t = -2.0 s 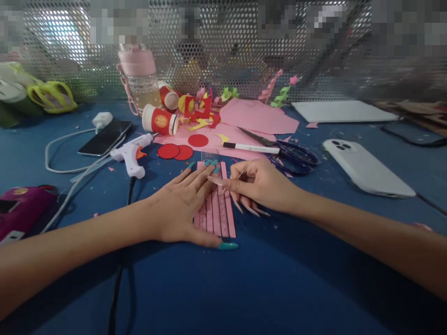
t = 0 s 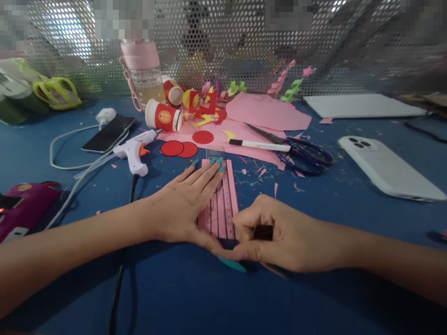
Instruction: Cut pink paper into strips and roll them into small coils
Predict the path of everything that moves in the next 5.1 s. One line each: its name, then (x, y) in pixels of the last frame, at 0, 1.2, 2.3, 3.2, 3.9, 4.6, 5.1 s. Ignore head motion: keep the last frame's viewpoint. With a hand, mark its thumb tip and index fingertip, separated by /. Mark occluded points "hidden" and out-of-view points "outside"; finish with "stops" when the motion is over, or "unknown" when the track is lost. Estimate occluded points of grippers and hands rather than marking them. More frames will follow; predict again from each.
thin wooden stick: hidden (233, 182) hidden (232, 171) stops
left hand: (227, 251)/(224, 176) (232, 261)/(227, 176) stops
right hand: (224, 264)/(271, 260) (220, 173)/(245, 185) (217, 205)/(250, 213) (225, 153)/(244, 170) (228, 160)/(238, 165) (224, 161)/(233, 167) (224, 161)/(232, 166)

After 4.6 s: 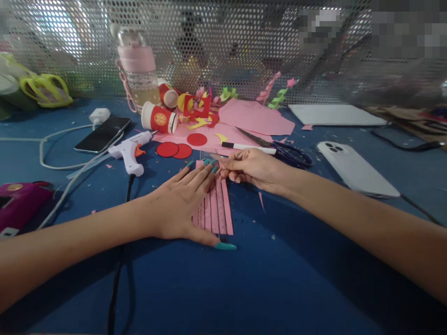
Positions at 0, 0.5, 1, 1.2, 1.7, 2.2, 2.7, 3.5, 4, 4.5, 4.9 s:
thin wooden stick: (223, 169) (224, 170) (223, 183) (224, 194) hidden hidden hidden hidden hidden hidden hidden
right hand: (217, 162)/(226, 168) (217, 163)/(224, 167) (216, 170)/(223, 179) (214, 184)/(227, 196) (231, 156)/(250, 177) (230, 158)/(233, 171) (225, 162)/(238, 173) (222, 169)/(239, 181) (226, 197)/(246, 207) (227, 178)/(246, 190) (224, 189)/(239, 199)

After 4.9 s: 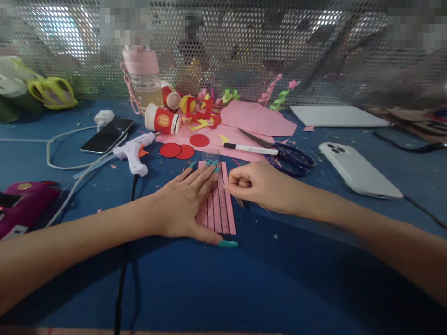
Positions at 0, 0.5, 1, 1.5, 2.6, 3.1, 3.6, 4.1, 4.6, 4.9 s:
pink paper with black lines: (214, 196) (214, 196) (214, 196) (214, 196) (214, 196) (214, 196) (214, 196) (206, 177) (227, 168) (223, 174)
clear plastic ruler: (218, 195) (218, 195) (218, 195) (218, 195) (212, 195) (198, 176) (189, 174) (179, 172) stops
left hand: (225, 247)/(219, 177) (227, 246)/(219, 177) (226, 246)/(220, 176) (226, 247)/(219, 177) (226, 242)/(220, 171) (199, 177)/(204, 155) (208, 182)/(206, 155) (212, 211)/(239, 196) (215, 207)/(233, 171) (224, 196)/(228, 152)
right hand: (227, 189)/(241, 199) (234, 183)/(244, 191) (234, 203)/(254, 206) (232, 187)/(246, 194) (247, 149)/(248, 160) (260, 139)/(257, 134) (220, 173)/(223, 159) (247, 149)/(245, 161) (237, 162)/(234, 171) (232, 170)/(221, 168)

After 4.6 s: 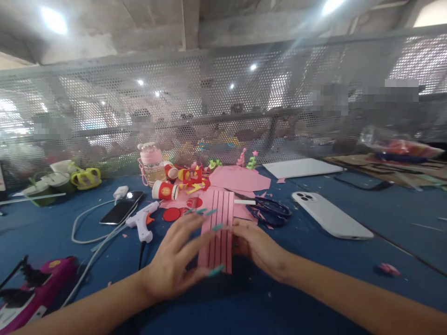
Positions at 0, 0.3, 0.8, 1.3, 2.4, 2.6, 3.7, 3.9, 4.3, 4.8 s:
pink paper with black lines: (217, 230) (217, 235) (198, 212) (197, 209) (194, 206) (183, 184) (172, 175) (173, 176) stops
blue-handled scissors: (263, 206) (263, 206) (263, 206) (259, 205) (248, 194) (238, 226) (241, 243) stops
left hand: (211, 266)/(217, 234) (218, 255)/(217, 216) (204, 232)/(195, 201) (206, 233)/(195, 197) (202, 229)/(191, 197) (193, 211)/(180, 179) (188, 205)/(169, 167) (189, 206)/(171, 168) (192, 208)/(173, 170) (193, 208)/(174, 171)
right hand: (221, 226)/(222, 233) (220, 232)/(214, 230) (257, 202)/(256, 192) (268, 216)/(270, 211) (244, 204)/(251, 206) (227, 235)/(240, 237) (231, 246)/(239, 254) (233, 246)/(235, 253) (233, 245)/(234, 252) (236, 247)/(235, 253)

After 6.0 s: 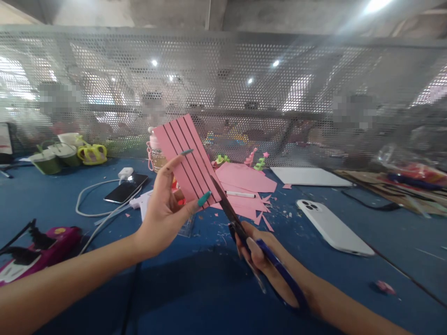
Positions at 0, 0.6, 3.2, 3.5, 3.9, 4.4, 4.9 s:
pink paper with black lines: (189, 163) (189, 164) (188, 167) (189, 167) (186, 165) (199, 175) (201, 178)
left hand: (206, 200)/(189, 157) (206, 201)/(191, 158) (207, 202)/(190, 159) (206, 202)/(191, 158) (200, 194)/(186, 155) (207, 203)/(200, 163) (205, 196)/(205, 179)
right hand: (245, 241)/(242, 250) (244, 240)/(239, 250) (232, 236)/(240, 248) (233, 238)/(241, 254) (245, 242)/(235, 247) (243, 240)/(237, 250) (235, 234)/(240, 248)

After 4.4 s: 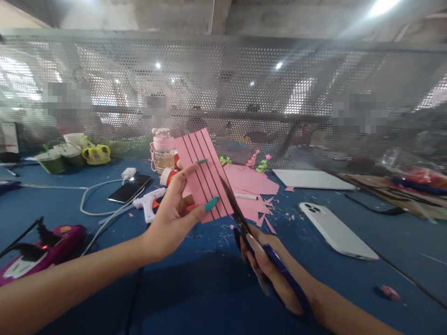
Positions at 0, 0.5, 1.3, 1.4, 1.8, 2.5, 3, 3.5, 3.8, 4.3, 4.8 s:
pink paper with black lines: (204, 175) (206, 178) (210, 185) (211, 185) (210, 185) (210, 186) (209, 184) (215, 190) stops
left hand: (212, 203)/(205, 163) (209, 196)/(209, 180) (208, 200)/(210, 186) (208, 200)/(210, 187) (209, 201)/(211, 189) (209, 202)/(211, 190) (207, 201)/(210, 189) (211, 206)/(214, 193) (213, 209)/(217, 196) stops
right hand: (247, 240)/(240, 251) (239, 234)/(243, 249) (240, 232)/(246, 247) (241, 233)/(247, 248) (242, 231)/(248, 248) (243, 234)/(249, 248) (242, 235)/(246, 246) (245, 233)/(248, 249) stops

